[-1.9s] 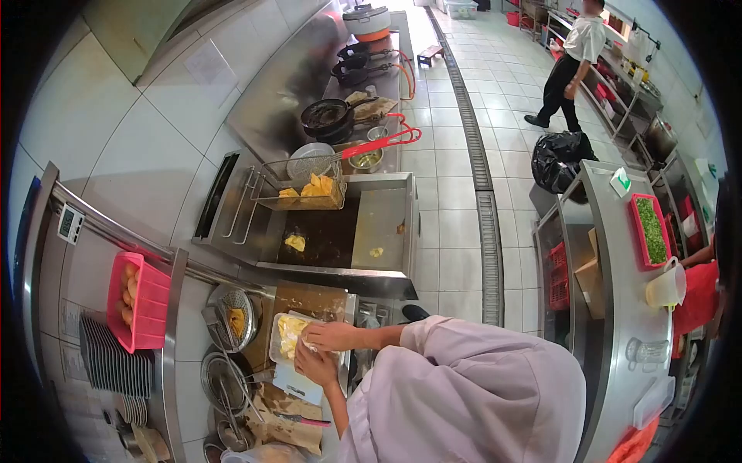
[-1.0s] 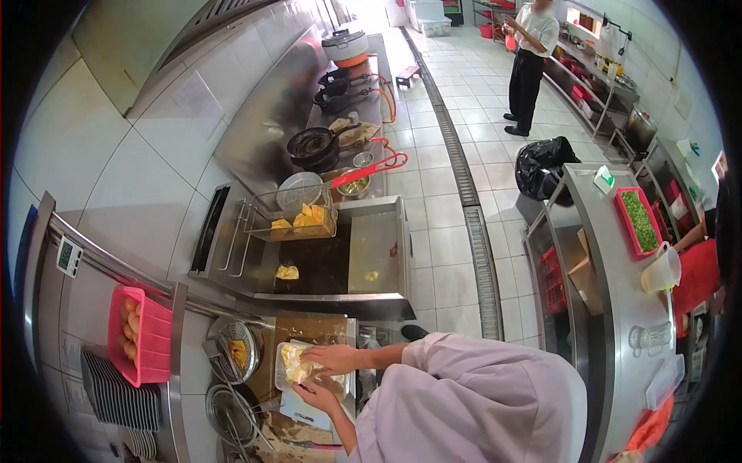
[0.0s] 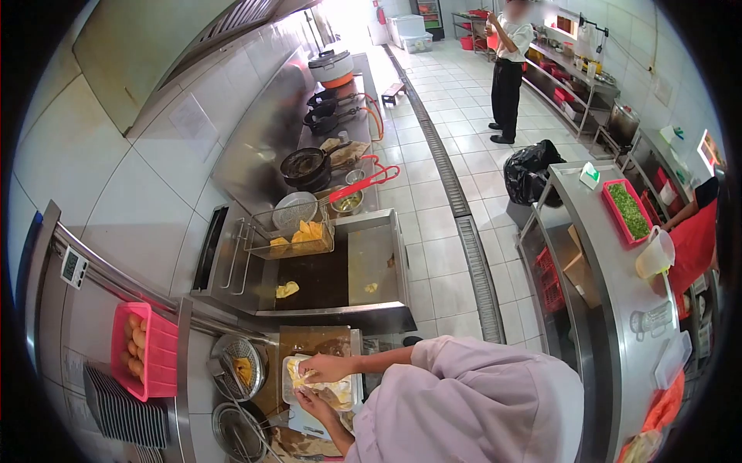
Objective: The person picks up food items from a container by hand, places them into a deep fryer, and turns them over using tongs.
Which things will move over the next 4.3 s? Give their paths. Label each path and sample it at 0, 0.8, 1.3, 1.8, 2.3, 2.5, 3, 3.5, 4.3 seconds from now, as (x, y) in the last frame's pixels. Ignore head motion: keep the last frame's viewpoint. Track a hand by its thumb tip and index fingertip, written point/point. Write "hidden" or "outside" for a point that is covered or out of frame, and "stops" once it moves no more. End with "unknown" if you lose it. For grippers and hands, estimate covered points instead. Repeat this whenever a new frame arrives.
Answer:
yellow folded wonton: hidden (311, 377) (319, 376) (322, 373) (316, 369) (316, 367) (326, 367) (319, 275) (305, 269)
left hand: (303, 388)/(298, 384) (312, 385)/(311, 382) (316, 385)/(310, 384) (315, 384)/(311, 384) (321, 384)/(315, 380) (319, 386)/(316, 384) (314, 383)/(312, 381) (310, 384)/(313, 382) (279, 450)/(267, 458)
right hand: (308, 383)/(303, 375) (315, 381)/(311, 371) (319, 384)/(314, 373) (320, 378)/(319, 369) (308, 366)/(309, 360) (307, 369)/(307, 361) (309, 360)/(313, 355) (313, 292)/(317, 289) (269, 389)/(270, 389)

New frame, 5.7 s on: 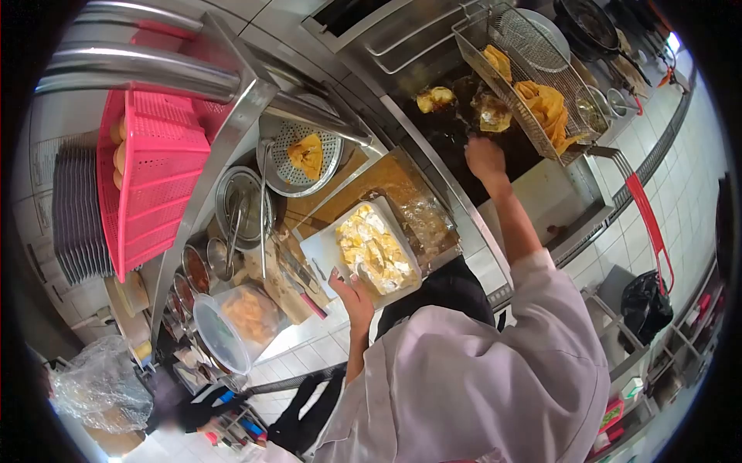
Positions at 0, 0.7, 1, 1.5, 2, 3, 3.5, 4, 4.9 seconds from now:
metal tongs: (468, 125) (439, 98) (441, 100) (485, 147) (507, 172) (492, 168) (500, 172) (497, 178) (497, 180)
yellow folded wonton: (435, 100) (430, 98) (431, 103) (455, 139) (467, 154) (475, 161) (472, 155) (483, 148) (475, 165)
right hand: (468, 148)/(473, 141) (451, 103)/(451, 105) (452, 109)/(459, 108) (502, 162)/(506, 160) (517, 186)/(523, 184) (497, 179)/(505, 183) (513, 183)/(514, 184) (501, 187)/(504, 181) (510, 194)/(515, 186)

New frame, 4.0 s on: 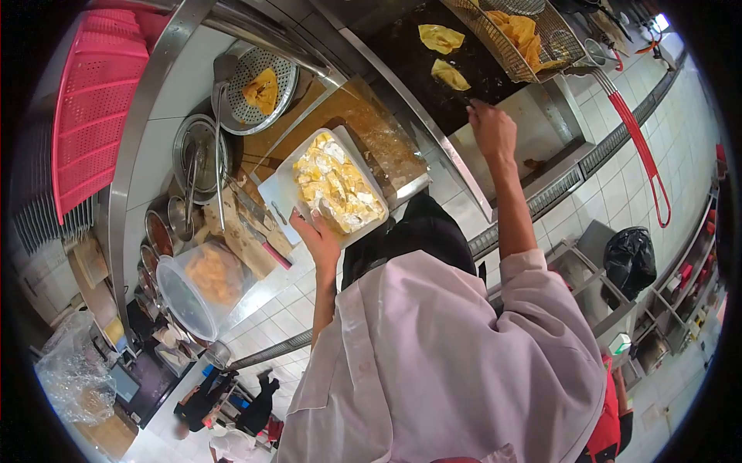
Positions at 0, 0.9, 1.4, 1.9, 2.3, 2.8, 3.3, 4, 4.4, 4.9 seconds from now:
metal tongs: (466, 101) (467, 102) (465, 98) (467, 106) (461, 99) (469, 113) (468, 112) (467, 115) (473, 112) (492, 141)
yellow folded wonton: (450, 75) (442, 92) (442, 87) (446, 92) (444, 89) (444, 77) (448, 72) (451, 40) stops
yellow folded wonton: hidden hidden hidden hidden hidden (254, 240) (250, 257) (254, 262) (251, 255) (326, 214)
left hand: (316, 212)/(300, 204) (315, 214)/(300, 204) (315, 213)/(300, 205) (320, 212)/(293, 206) (333, 196)/(312, 181) (326, 191)/(316, 189) (324, 198)/(319, 193) (331, 191)/(323, 185) (331, 188)/(325, 184) (343, 171)/(338, 165)
right hand: (471, 110)/(475, 105) (481, 116)/(487, 110) (474, 117)/(480, 110) (476, 118)/(483, 112) (473, 112)/(483, 106) (483, 129)/(492, 123) (480, 127)/(490, 121) (480, 131)/(487, 121) (489, 135)/(490, 127) (505, 161)/(512, 155)

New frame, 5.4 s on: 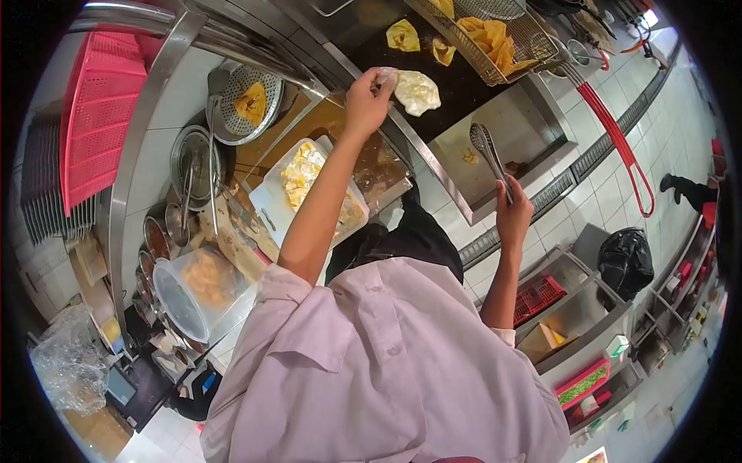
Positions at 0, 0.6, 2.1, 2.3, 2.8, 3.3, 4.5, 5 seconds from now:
metal tongs: (490, 160) (477, 144) (471, 156) (473, 155) (471, 152) (470, 153) (496, 174) (493, 167)
yellow folded wonton: (415, 91) (411, 44) stops
yellow folded wonton: hidden hidden (299, 192) (296, 197) (305, 199) (289, 195) (411, 84) (423, 104)
left hand: (389, 78)/(390, 77) (317, 212)/(303, 194) (309, 194)/(293, 181) (310, 202)/(294, 181) (310, 204)/(305, 194) (305, 198)/(281, 178) (411, 106)/(439, 83) (361, 203)/(363, 191)
right hand: (500, 182)/(507, 178) (491, 165)/(499, 157) (485, 176)/(494, 169) (487, 175)/(495, 168) (486, 172)/(494, 166) (483, 174)/(491, 166) (507, 199)/(513, 193) (504, 190)/(511, 185)

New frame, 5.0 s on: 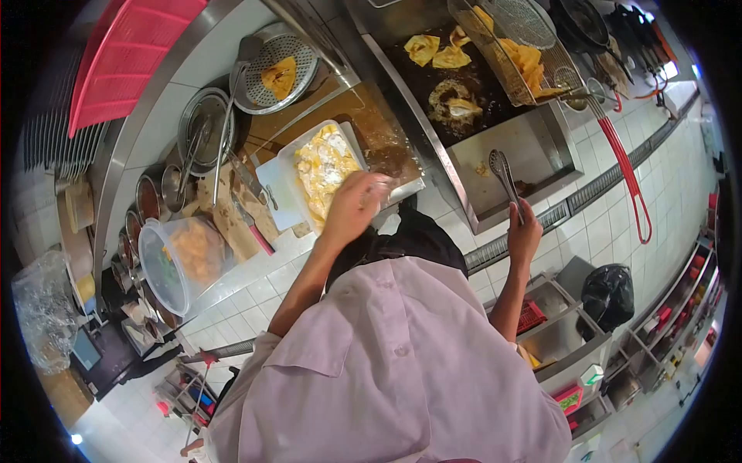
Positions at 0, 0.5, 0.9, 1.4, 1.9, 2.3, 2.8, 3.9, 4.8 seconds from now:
metal tongs: (506, 182) (482, 145) (482, 150) (484, 147) (491, 111) (492, 107) (476, 110) (477, 114) (476, 91)
yellow folded wonton: (459, 108) (455, 109) (467, 108) (482, 108) (487, 108) (485, 102) (480, 97) (461, 103) (469, 56)
left hand: (381, 191)/(384, 180) (328, 187)/(316, 164) (329, 185)/(319, 163) stops
right hand: (513, 205)/(520, 201) (492, 165)/(501, 158) (490, 176)/(497, 168) (489, 170)/(497, 162) (497, 128)/(501, 125) (500, 125)/(505, 118) (479, 130)/(485, 123) (480, 127)/(485, 118) (477, 112)/(484, 108)

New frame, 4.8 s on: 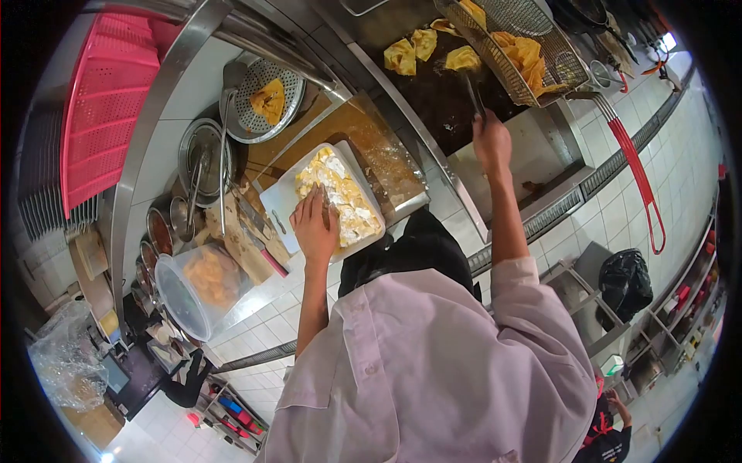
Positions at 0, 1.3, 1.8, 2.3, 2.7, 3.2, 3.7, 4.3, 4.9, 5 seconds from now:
metal tongs: (474, 93) (478, 75) (466, 92) (451, 99) (464, 102) (505, 124) (487, 116) stops
yellow folded wonton: (461, 59) (479, 75) (472, 78) (450, 83) (426, 80) (474, 102) (499, 108) (481, 110) (466, 116) (466, 116)
left hand: (331, 209)/(322, 187) (330, 207)/(322, 185) (329, 208)/(322, 186) (329, 208)/(321, 186) (329, 208)/(321, 187) (330, 207)/(322, 186) (329, 209)/(320, 189) (328, 204)/(312, 181) (315, 188)/(303, 181) (317, 193)/(306, 185)
right hand: (478, 116)/(485, 110) (477, 93)/(484, 89) (458, 109)/(467, 99) (450, 120)/(457, 107) (482, 125)/(483, 118) (515, 148)/(517, 142) (485, 134)/(493, 128) (492, 139)/(500, 130) (492, 142)/(498, 133) (492, 145)/(499, 137)

